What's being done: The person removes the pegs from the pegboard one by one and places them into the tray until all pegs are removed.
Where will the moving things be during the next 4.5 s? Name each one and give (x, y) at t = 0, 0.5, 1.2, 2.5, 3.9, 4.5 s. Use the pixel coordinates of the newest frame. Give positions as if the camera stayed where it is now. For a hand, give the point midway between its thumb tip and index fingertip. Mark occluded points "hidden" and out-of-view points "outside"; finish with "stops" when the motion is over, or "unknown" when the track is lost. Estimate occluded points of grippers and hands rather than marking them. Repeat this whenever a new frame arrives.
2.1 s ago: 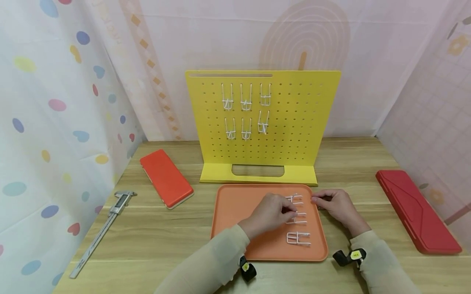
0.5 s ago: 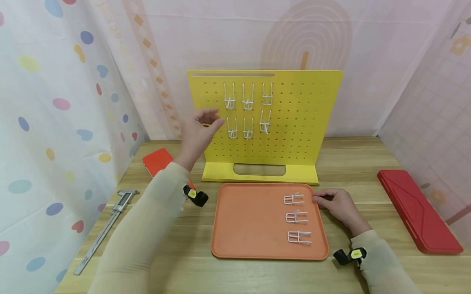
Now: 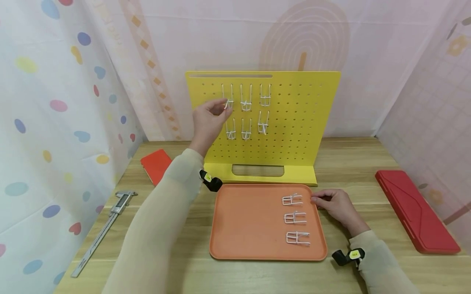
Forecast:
white wire peg hook: (228, 99) (227, 99) (227, 99) (240, 155) (255, 175) (266, 192)
left hand: (221, 105) (223, 105) (221, 104) (229, 154) (244, 169) (254, 185)

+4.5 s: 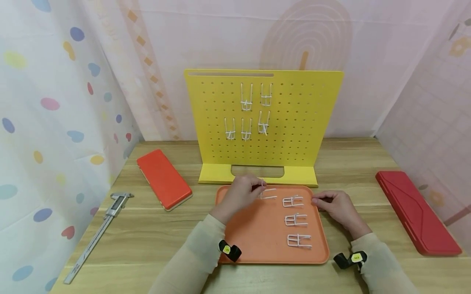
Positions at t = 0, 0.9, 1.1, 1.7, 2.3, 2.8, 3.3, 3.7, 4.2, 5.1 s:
left hand: (254, 187) (254, 195) (254, 197) (255, 196) (255, 196) (254, 197) (253, 195) (248, 179) (219, 151) (223, 136)

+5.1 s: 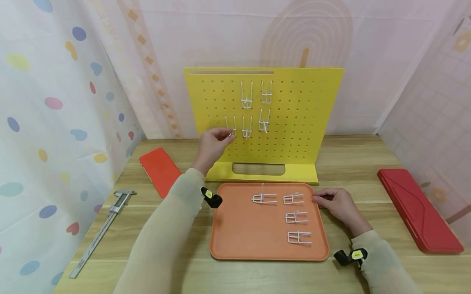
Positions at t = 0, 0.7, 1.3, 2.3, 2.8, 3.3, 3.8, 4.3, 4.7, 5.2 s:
white wire peg hook: (231, 127) (230, 126) (230, 126) (230, 126) (229, 126) (228, 138) (229, 165) (235, 192) (251, 208) (267, 216)
left hand: (224, 134) (224, 134) (223, 134) (223, 134) (221, 136) (215, 143) (214, 165) (219, 188) (238, 201) (254, 207)

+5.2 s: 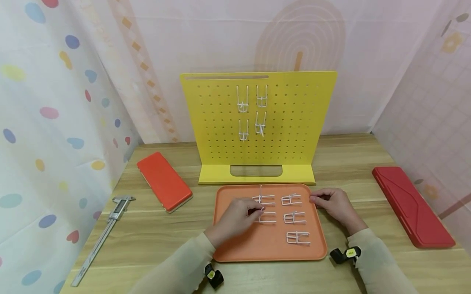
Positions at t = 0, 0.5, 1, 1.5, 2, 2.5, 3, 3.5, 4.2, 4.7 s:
left hand: (253, 210) (254, 210) (253, 211) (253, 210) (253, 210) (253, 208) (231, 178) (226, 125) (237, 107) (237, 106)

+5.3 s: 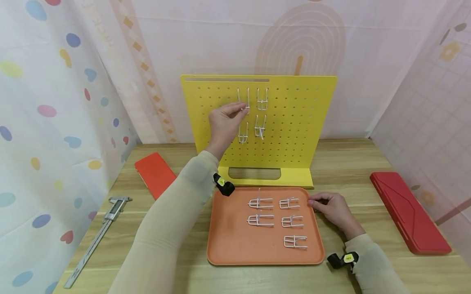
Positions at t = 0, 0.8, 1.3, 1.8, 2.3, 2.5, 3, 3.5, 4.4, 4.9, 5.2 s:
white wire peg hook: (244, 101) (242, 100) (245, 103) (239, 135) (231, 161) (229, 168) (234, 182) (252, 220) (263, 239) stops
left hand: (237, 107) (235, 107) (235, 111) (231, 130) (224, 154) (221, 159) (223, 173) (244, 212) (254, 231) stops

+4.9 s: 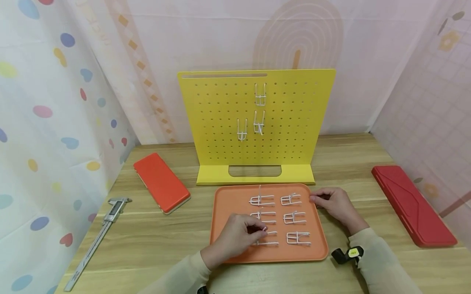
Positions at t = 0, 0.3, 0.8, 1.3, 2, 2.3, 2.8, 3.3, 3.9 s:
left hand: (257, 231) (257, 232) (256, 232) (256, 232) (256, 231) (257, 231) (244, 205) (224, 135) (248, 104)

